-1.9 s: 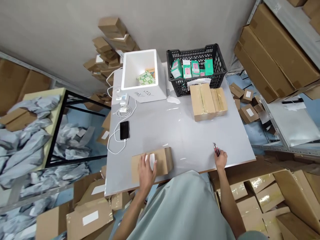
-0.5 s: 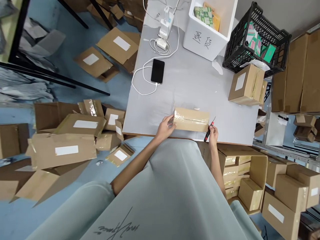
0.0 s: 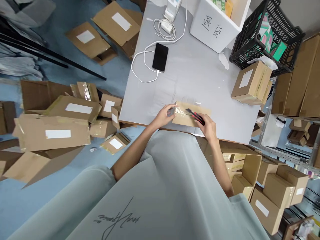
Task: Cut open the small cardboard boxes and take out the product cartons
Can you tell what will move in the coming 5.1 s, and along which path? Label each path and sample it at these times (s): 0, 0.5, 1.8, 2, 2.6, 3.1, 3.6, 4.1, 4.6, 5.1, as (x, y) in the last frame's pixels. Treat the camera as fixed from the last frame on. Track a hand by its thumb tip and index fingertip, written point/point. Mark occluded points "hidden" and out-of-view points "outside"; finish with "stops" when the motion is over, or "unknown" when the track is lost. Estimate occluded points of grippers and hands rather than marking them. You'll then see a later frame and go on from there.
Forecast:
small taped cardboard box: (191, 115) (191, 115) (194, 116) (194, 116) (194, 117) (195, 117) (196, 117) (196, 119) (196, 118) (185, 118)
red and black utility knife: (196, 117) (185, 114) (197, 119) (212, 121) (194, 118) (195, 119) (196, 119) (197, 119) (231, 125) (208, 126)
left hand: (175, 115)/(177, 107) (176, 115)/(178, 106) (180, 118)/(180, 108) (179, 118)/(179, 109) (179, 118)/(180, 109) (180, 118)/(180, 109) (181, 119)/(182, 111) (182, 119)/(183, 111) (182, 120)/(182, 111) (167, 116)/(165, 108)
right hand: (195, 120)/(197, 115) (191, 118)/(185, 113) (198, 121)/(191, 118) (214, 123)/(206, 121) (198, 122)/(191, 117) (197, 121)/(191, 119) (197, 122)/(191, 120) (201, 122)/(194, 120) (233, 129)/(226, 125) (207, 121)/(206, 125)

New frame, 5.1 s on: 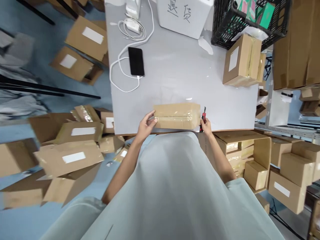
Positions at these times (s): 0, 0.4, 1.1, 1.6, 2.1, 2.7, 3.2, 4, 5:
small taped cardboard box: (177, 117) (190, 110) (198, 114) stops
red and black utility knife: (203, 119) (214, 113) (218, 114) (218, 116) (192, 123) (186, 120) (189, 127) (191, 125) (187, 129)
left hand: (157, 120)/(154, 111) (174, 118)/(174, 111) (182, 117)/(187, 101) (182, 118)/(185, 102) (184, 108)/(182, 105) (184, 107)/(183, 105) stops
right hand: (200, 115)/(202, 119) (210, 112)/(209, 114) (213, 116)/(215, 111) (214, 118)/(219, 113) (191, 129)/(193, 119) (189, 131)/(189, 118) (192, 136)/(192, 122) (193, 136)/(193, 121) (192, 146)/(188, 131)

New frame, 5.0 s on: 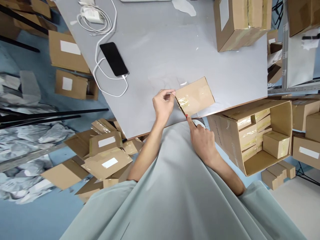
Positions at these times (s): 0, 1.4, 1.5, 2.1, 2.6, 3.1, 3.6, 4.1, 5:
small taped cardboard box: (194, 97) (191, 92) (191, 93) (191, 94) (193, 94) (192, 94) (193, 94) (185, 100) (203, 87)
red and black utility knife: (186, 116) (213, 95) (212, 94) (211, 93) (216, 107) (213, 98) (226, 112) (207, 91) (225, 82)
left hand: (173, 92)/(175, 91) (207, 95)/(207, 88) (207, 94)/(207, 88) (210, 103)/(209, 89) (216, 102)/(209, 90) (216, 101)/(210, 88) (215, 103)/(209, 88) (180, 99)/(163, 92) (183, 94)/(184, 93)
right hand: (196, 132)/(188, 117) (216, 104)/(214, 93) (215, 103)/(213, 92) (216, 108)/(213, 90) (222, 121)/(220, 107) (217, 111)/(216, 97) (225, 117)/(228, 110) (202, 93)/(204, 96) (223, 88)/(224, 87)

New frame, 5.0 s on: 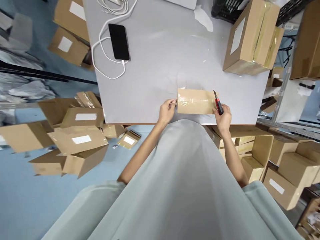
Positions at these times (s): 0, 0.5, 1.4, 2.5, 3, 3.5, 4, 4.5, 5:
small taped cardboard box: (197, 101) (196, 102) (195, 103) (189, 105) (182, 103) (190, 103) (188, 102) stops
red and black utility knife: (218, 103) (194, 103) (187, 104) (234, 106) (207, 102) (210, 100) (208, 105) (181, 115) (175, 110)
left hand: (176, 101)/(178, 101) (180, 106)/(179, 107) (179, 106)/(178, 108) (169, 105)/(168, 105) (164, 105)/(163, 108) (171, 101)/(172, 99) (173, 98)/(172, 93) (175, 97)/(172, 93) (173, 95)/(173, 93)
right hand: (215, 109)/(216, 107) (195, 106)/(197, 106) (196, 104)/(193, 105) (235, 108)/(234, 108) (205, 100)/(202, 105) (207, 102)/(207, 105) (203, 109)/(207, 106) (181, 121)/(183, 110) (176, 119)/(181, 108)

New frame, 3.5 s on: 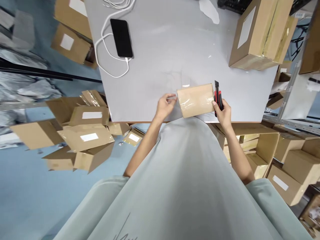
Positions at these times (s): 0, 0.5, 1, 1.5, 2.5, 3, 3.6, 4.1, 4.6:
red and black utility knife: (218, 98) (213, 103) (185, 113) (179, 108) (188, 129) (222, 114) (221, 102) (218, 102) (221, 110)
left hand: (177, 99)/(177, 97) (179, 96)/(178, 91) (181, 95)/(178, 91) (180, 93)/(179, 91) (180, 94)/(180, 92) (209, 102)/(207, 93) (210, 102)/(210, 97) (211, 102)/(211, 97) (212, 104)/(213, 100)
right hand: (214, 100)/(214, 103) (211, 108)/(214, 104) (187, 120)/(189, 108) (183, 118)/(187, 107) (192, 138)/(193, 126) (220, 122)/(223, 110) (218, 110)/(218, 99) (215, 114)/(218, 100) (221, 125)/(221, 109)

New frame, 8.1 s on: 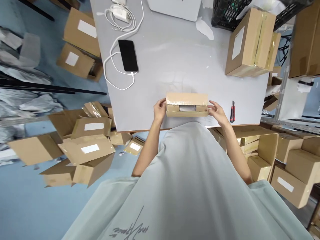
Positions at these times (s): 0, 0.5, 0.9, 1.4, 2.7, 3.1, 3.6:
left hand: (168, 101)/(167, 101) (171, 116)/(168, 108) (169, 125)/(174, 126) (180, 113)/(177, 109) (188, 107)/(191, 103) (189, 111)/(191, 111) (180, 108)/(183, 99)
right hand: (206, 109)/(208, 100) (205, 103)/(202, 93) (203, 85)/(204, 83) (191, 99)/(199, 85) (193, 111)/(192, 97) (196, 110)/(192, 111) (200, 111)/(195, 112)

